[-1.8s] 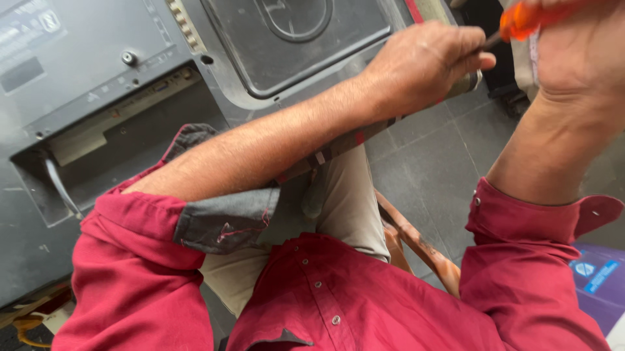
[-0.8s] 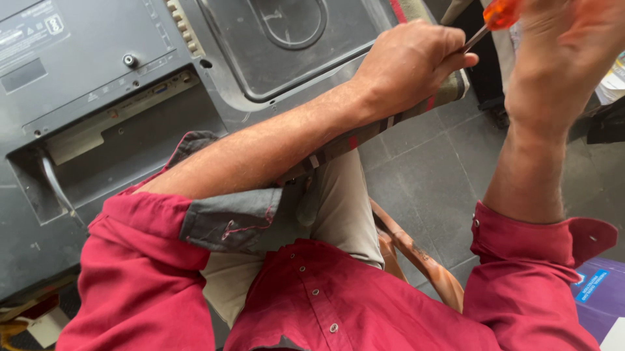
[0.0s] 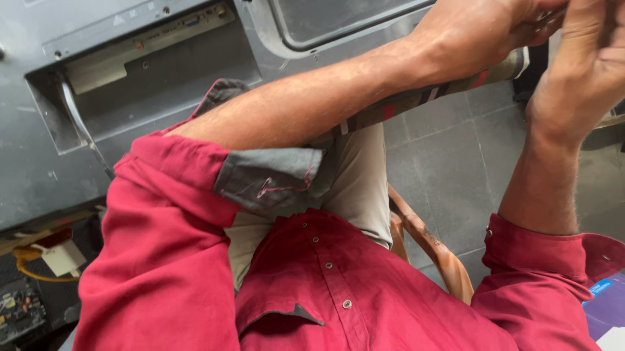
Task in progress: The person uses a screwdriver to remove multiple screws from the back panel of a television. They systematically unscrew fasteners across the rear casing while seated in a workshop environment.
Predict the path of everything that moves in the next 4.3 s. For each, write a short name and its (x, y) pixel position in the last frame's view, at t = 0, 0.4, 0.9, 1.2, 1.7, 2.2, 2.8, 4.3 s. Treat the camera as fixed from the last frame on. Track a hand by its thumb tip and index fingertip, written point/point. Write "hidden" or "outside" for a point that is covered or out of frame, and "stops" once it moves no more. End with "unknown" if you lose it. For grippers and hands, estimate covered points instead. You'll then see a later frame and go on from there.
orange-handled screwdriver: (553, 15) outside outside outside outside outside outside outside
left hand: (555, 18)/(555, 23) (545, 37)/(530, 37) (521, 37)/(508, 36) (522, 36)/(510, 32) outside (469, 7)/(470, 19) (504, 18)/(494, 18) (518, 34)/(502, 35)
right hand: (576, 8)/(561, 8) outside/(555, 16) outside/(567, 7) (562, 0)/outside outside outside outside outside

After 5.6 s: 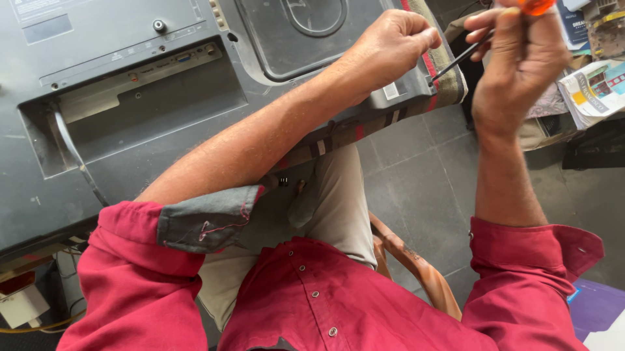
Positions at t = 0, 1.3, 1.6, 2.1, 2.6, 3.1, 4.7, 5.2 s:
orange-handled screwdriver: (531, 6) (393, 69) (384, 74) (384, 80) (383, 86) (386, 86) (389, 75) (387, 77)
left hand: (439, 30)/(437, 53) (349, 107)/(348, 97) (366, 114)/(353, 111) (372, 106)/(347, 110) (379, 102)/(362, 98) (385, 104)/(359, 106) (384, 101)/(364, 97) (382, 106)/(363, 98)
right hand: (511, 16)/(492, 14) (370, 87)/(373, 83) (361, 96)/(365, 86) (429, 95)/(423, 94) (429, 51)/(410, 69) (459, 37)/(430, 68) unknown

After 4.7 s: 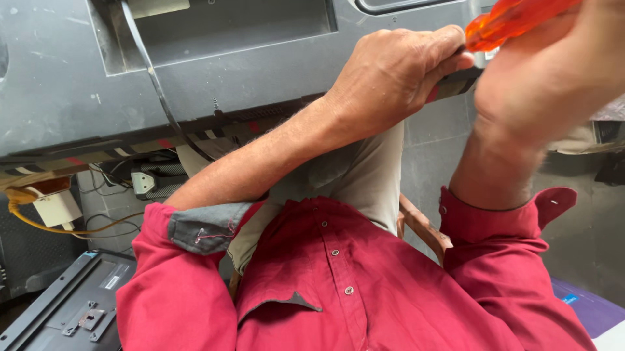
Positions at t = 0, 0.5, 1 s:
left hand: (470, 63)/(444, 56) (468, 68)/(444, 56) (473, 72)/(434, 68)

